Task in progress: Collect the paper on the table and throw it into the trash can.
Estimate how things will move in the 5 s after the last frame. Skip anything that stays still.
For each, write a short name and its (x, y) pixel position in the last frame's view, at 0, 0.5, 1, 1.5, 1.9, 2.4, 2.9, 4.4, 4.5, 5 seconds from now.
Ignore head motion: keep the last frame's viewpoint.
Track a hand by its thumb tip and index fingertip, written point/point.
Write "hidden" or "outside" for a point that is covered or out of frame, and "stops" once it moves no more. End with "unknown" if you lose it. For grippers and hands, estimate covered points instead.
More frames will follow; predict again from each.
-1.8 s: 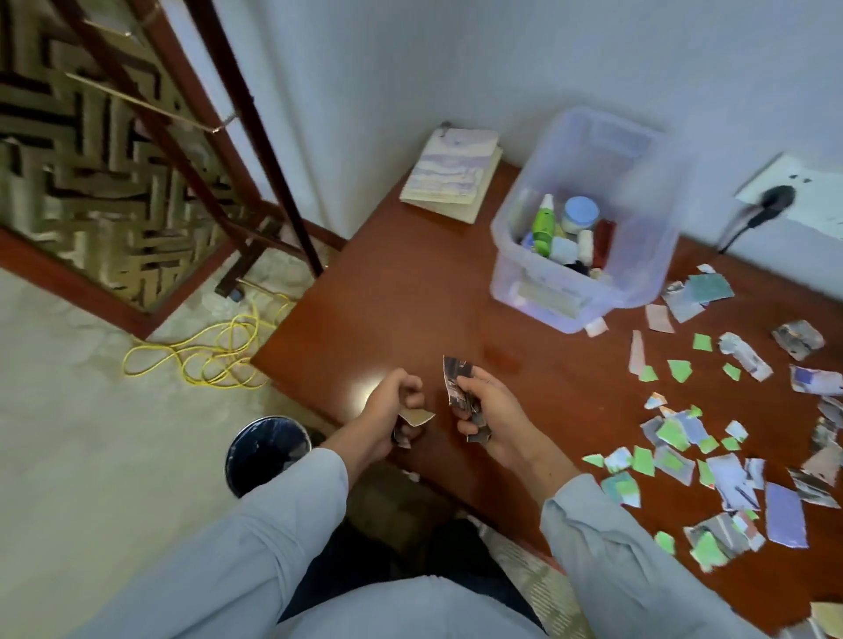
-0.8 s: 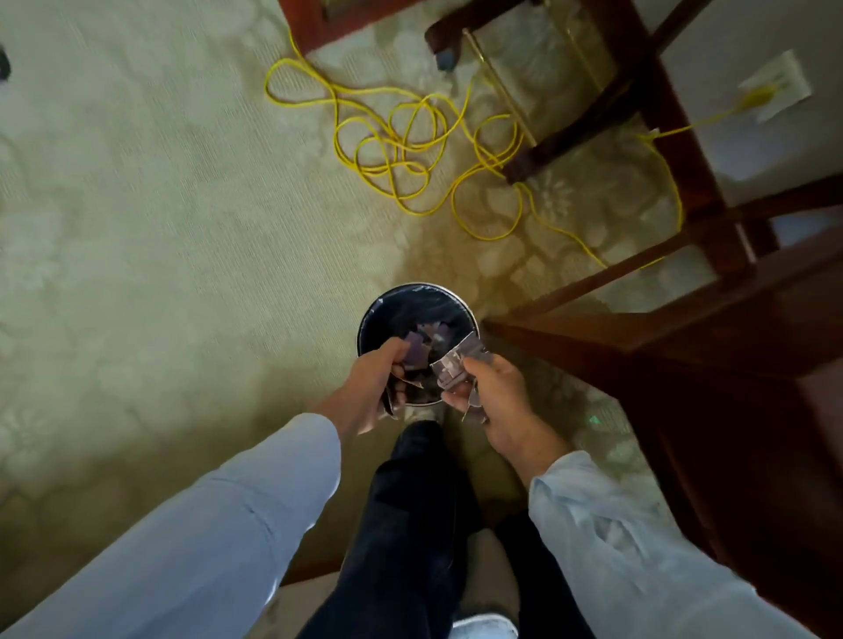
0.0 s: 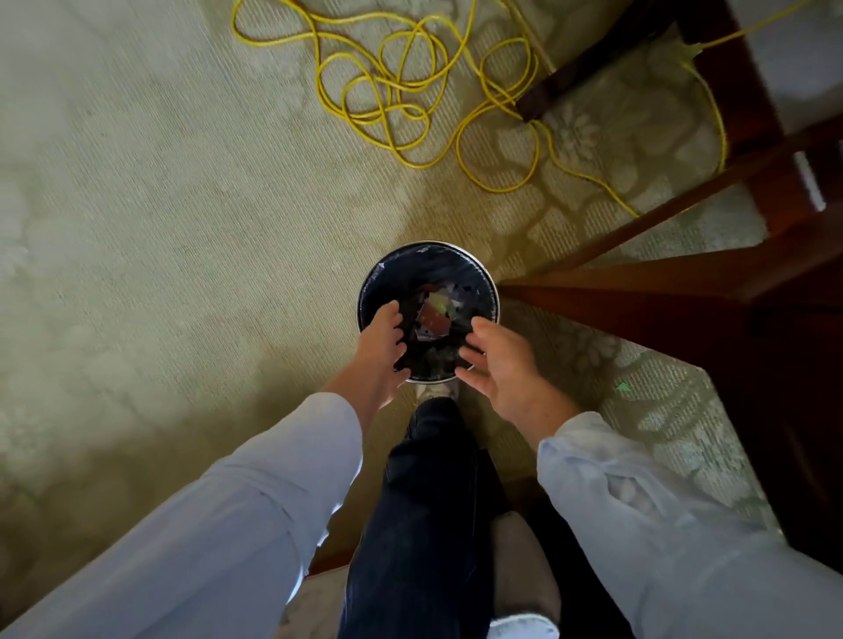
left hand: (402, 304)/(404, 318) (513, 398)/(534, 419) unknown
right hand: (470, 329)/(465, 323) (591, 433)/(574, 389) unknown

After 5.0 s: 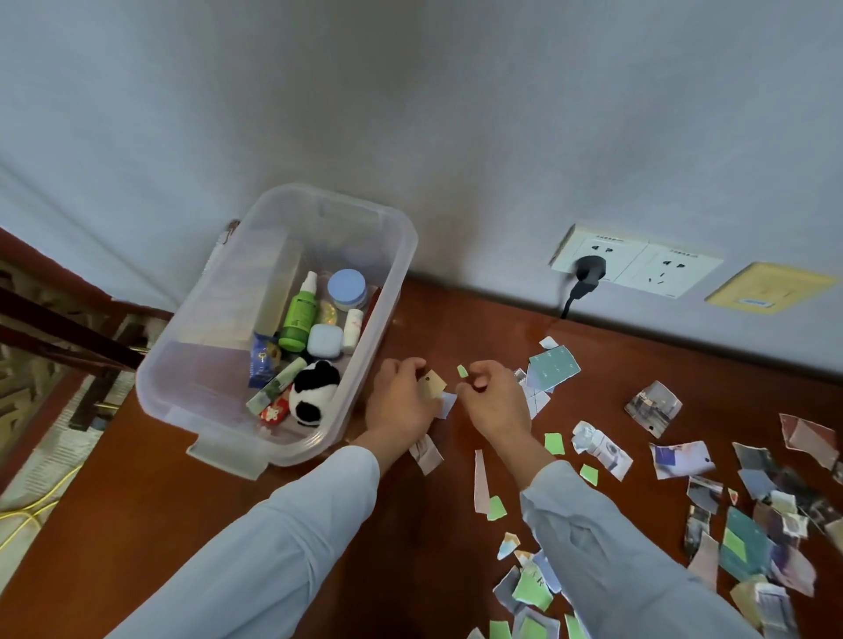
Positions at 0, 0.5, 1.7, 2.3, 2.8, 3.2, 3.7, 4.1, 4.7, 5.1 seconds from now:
bunch of tan, pink and green paper scraps: (436, 390) (436, 396) (434, 450) (449, 420) (490, 413) (497, 433) (499, 428) (516, 456) (515, 459) (489, 475)
narrow pink paper strip: (481, 481) (481, 481) (480, 474) (506, 479) (548, 436) hidden hidden hidden hidden hidden
pink paper scrap: (502, 424) (502, 424) (502, 424) (502, 424) (503, 427) (503, 442) hidden hidden hidden hidden
green paper scrap: (555, 444) (555, 444) (555, 444) (555, 444) (552, 444) (550, 444) (549, 440) (544, 442) (549, 440) (560, 496)
left hand: (441, 398)/(423, 361) (425, 394)/(424, 383) (445, 459)/(435, 451) (463, 432)/(461, 427) (505, 411)/(494, 416) (507, 432)/(493, 421) (504, 430)/(515, 436) (528, 488)/(529, 464) (529, 475)/(518, 471) (493, 479)/(503, 469)
right hand: (461, 380)/(471, 364) (465, 366)/(464, 363) (477, 478)/(500, 466) (501, 463)/(498, 471) (550, 447)/(548, 417) (549, 457)/(561, 438) (552, 441)/(561, 434) (549, 451)/(552, 438) (551, 445)/(553, 456) (551, 492)/(555, 479)

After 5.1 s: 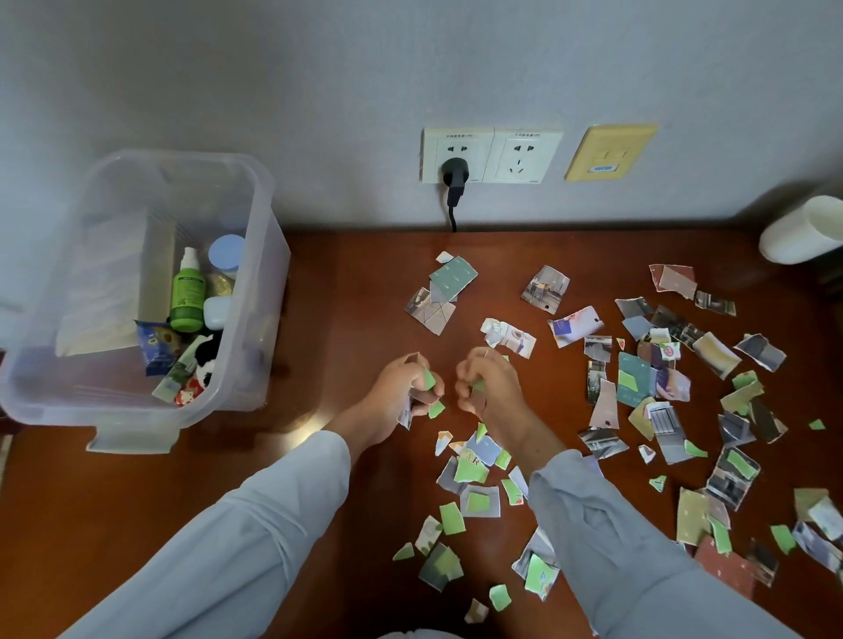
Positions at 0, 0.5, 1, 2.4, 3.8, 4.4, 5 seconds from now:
bunch of tan, pink and green paper scraps: (419, 390) (392, 413) (402, 354) (440, 362) (445, 355) (293, 488) outside
white printed paper scrap: (508, 337) (508, 337) (508, 337) (496, 331) (472, 380) (332, 484) outside
left hand: (415, 388)/(418, 376) (387, 401)/(402, 396) (413, 351)/(419, 355) (447, 343)/(449, 340) (453, 344)/(462, 355) (303, 465)/(311, 499) outside
right hand: (468, 383)/(466, 370) (432, 404)/(442, 397) (469, 386)/(468, 381) (499, 318)/(507, 325) (462, 353)/(465, 365) (312, 465)/(313, 471) outside

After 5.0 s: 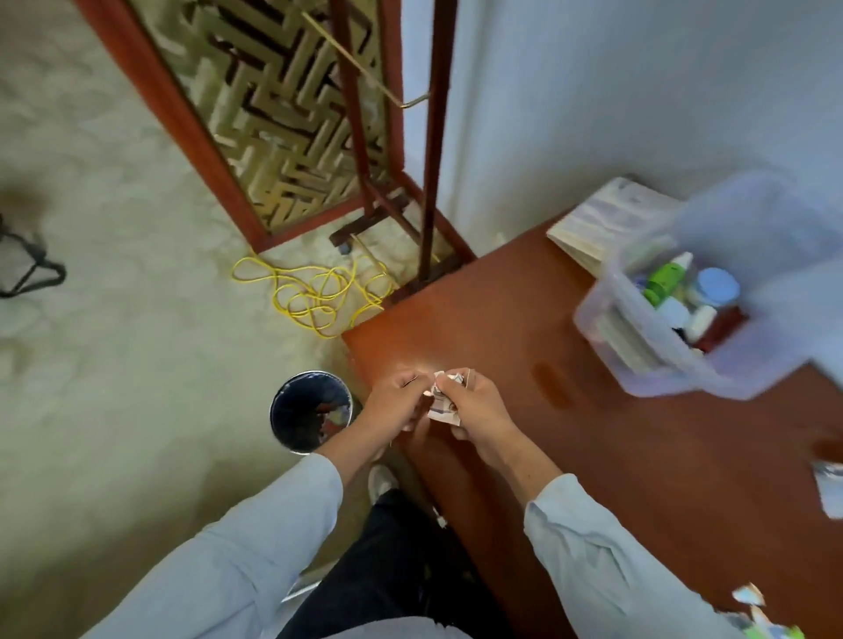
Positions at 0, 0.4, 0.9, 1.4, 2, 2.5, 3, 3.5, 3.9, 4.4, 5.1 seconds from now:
bunch of tan, pink and green paper scraps: (419, 398) (298, 369) (291, 394) (302, 415) (299, 400) hidden hidden hidden hidden hidden hidden
white printed paper scrap: (447, 398) (307, 359) (296, 379) (306, 404) (300, 398) hidden hidden hidden hidden hidden hidden
bunch of green and gray paper scraps: hidden hidden hidden hidden hidden hidden hidden outside (654, 631) (639, 622) outside
left hand: (434, 375)/(435, 391) (299, 346)/(309, 354) (293, 377)/(296, 384) (282, 400)/(307, 402) (289, 405)/(294, 402) (297, 410)/(303, 407) (479, 483)/(492, 470) (674, 631)/(681, 617) (640, 634)/(658, 622) (645, 621)/(651, 617) (697, 615)/(700, 631)
right hand: (438, 378)/(437, 382) (303, 349)/(303, 353) (293, 380)/(290, 383) (305, 396)/(307, 400) (313, 398)/(310, 393) (328, 428)/(325, 411) (545, 553)/(549, 528) outside outside outside outside

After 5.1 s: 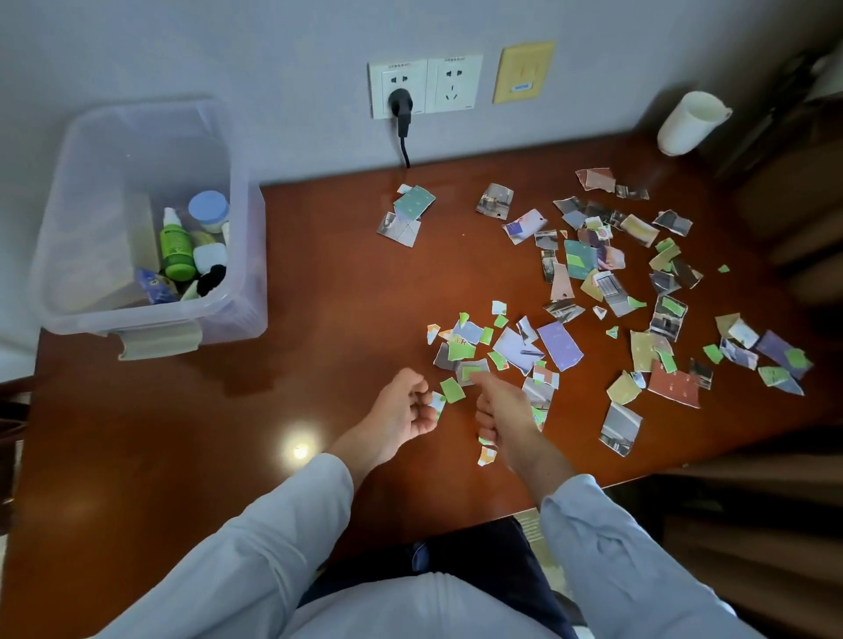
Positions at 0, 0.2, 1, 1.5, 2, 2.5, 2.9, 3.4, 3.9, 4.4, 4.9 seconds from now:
bunch of green and gray paper scraps: (433, 402) (437, 397) (438, 401) (433, 407) hidden hidden hidden (489, 436) (504, 427) (519, 418) (534, 410)
bunch of green and lilac paper scraps: (462, 396) (465, 387) (458, 386) (457, 389) (457, 387) (462, 382) (490, 403) (533, 444) (490, 455) (523, 449) (577, 431)
left hand: (423, 383)/(427, 391) (439, 400)/(431, 397) (441, 402)/(431, 379) (441, 407)/(422, 397) (419, 401)/(420, 398) (426, 392)/(427, 396) (460, 419)/(466, 410) (492, 428)/(487, 423) (457, 410)/(467, 416) (473, 413)/(484, 420) (544, 415)/(517, 381)
right hand: (471, 376)/(475, 396) (465, 391)/(461, 379) (457, 389)/(450, 365) (457, 392)/(452, 373) (456, 392)/(453, 369) (457, 384)/(464, 369) (483, 391)/(487, 392) (513, 428)/(513, 417) (481, 461)/(489, 445) (499, 450)/(502, 458) (564, 413)/(571, 423)

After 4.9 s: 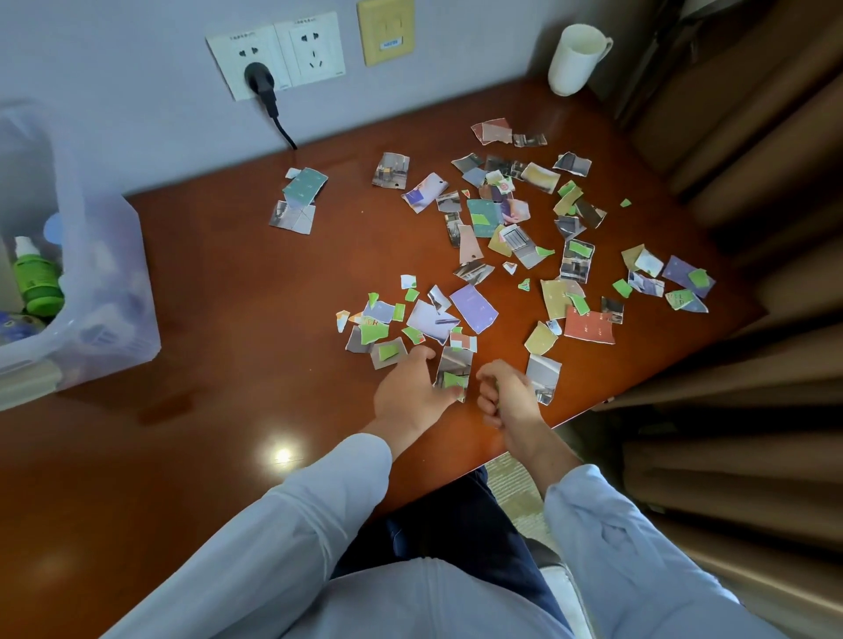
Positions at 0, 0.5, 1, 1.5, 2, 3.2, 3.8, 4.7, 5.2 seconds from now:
bunch of green and gray paper scraps: (453, 378) (457, 370) (458, 368) (461, 365) (461, 357) (385, 315) (380, 308) (377, 321) (333, 369)
bunch of green and lilac paper scraps: (493, 391) (483, 346) (463, 331) (492, 328) (466, 305) (444, 298) (426, 315) (421, 309) (374, 332)
left hand: (463, 381)/(436, 352) (459, 376)/(437, 348) (459, 381)/(448, 370) (440, 362)/(439, 357) (471, 368)/(440, 350) (400, 317)/(385, 306) (387, 311)/(371, 309) (375, 316)/(378, 316) (343, 360)/(331, 345)
right hand: (481, 375)/(486, 384) (473, 350)/(476, 341) (461, 339)/(460, 323) (481, 329)/(484, 322) (448, 310)/(449, 311) (435, 292)/(442, 298) (435, 324)/(409, 300) (424, 321)/(435, 315) (375, 342)/(344, 345)

